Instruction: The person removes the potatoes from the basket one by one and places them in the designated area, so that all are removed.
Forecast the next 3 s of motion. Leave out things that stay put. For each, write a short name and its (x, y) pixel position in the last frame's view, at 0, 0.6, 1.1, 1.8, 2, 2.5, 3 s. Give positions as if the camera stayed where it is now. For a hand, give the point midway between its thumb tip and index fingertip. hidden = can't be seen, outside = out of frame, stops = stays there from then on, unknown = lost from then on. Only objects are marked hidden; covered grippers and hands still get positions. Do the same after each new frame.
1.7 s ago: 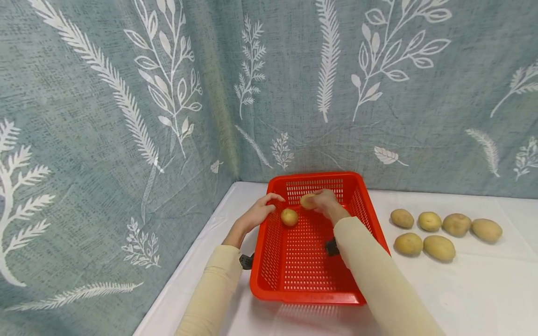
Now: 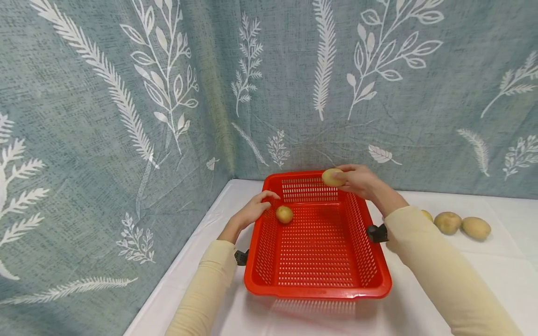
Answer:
oblong yellow potato: (334, 177) (355, 179) (371, 183) (383, 189) (390, 194) (410, 202) (436, 216)
right hand: (322, 171) (342, 171) (356, 176) (369, 182) (375, 185) (396, 195) (423, 207)

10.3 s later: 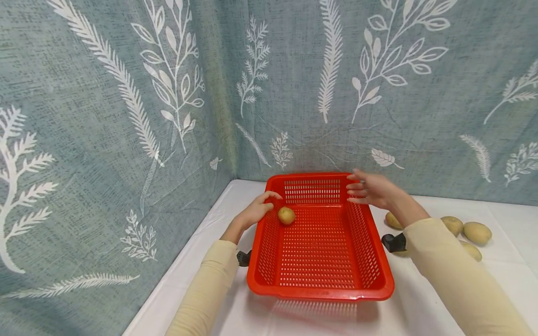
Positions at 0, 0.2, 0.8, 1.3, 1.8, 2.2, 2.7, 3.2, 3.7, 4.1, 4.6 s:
right hand: (338, 173) (335, 173) (323, 171) (303, 182) (296, 187) (292, 189) (289, 196) (279, 203) (272, 208) stops

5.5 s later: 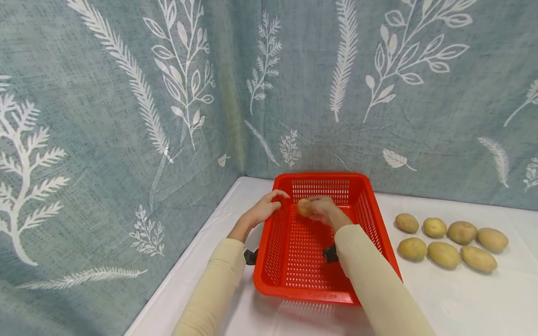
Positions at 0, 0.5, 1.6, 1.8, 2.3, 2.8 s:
small round yellow potato: (305, 207) (311, 201) (327, 184) (327, 181) (338, 179) (374, 178)
right hand: (293, 201) (298, 194) (314, 176) (314, 174) (326, 171) (356, 169)

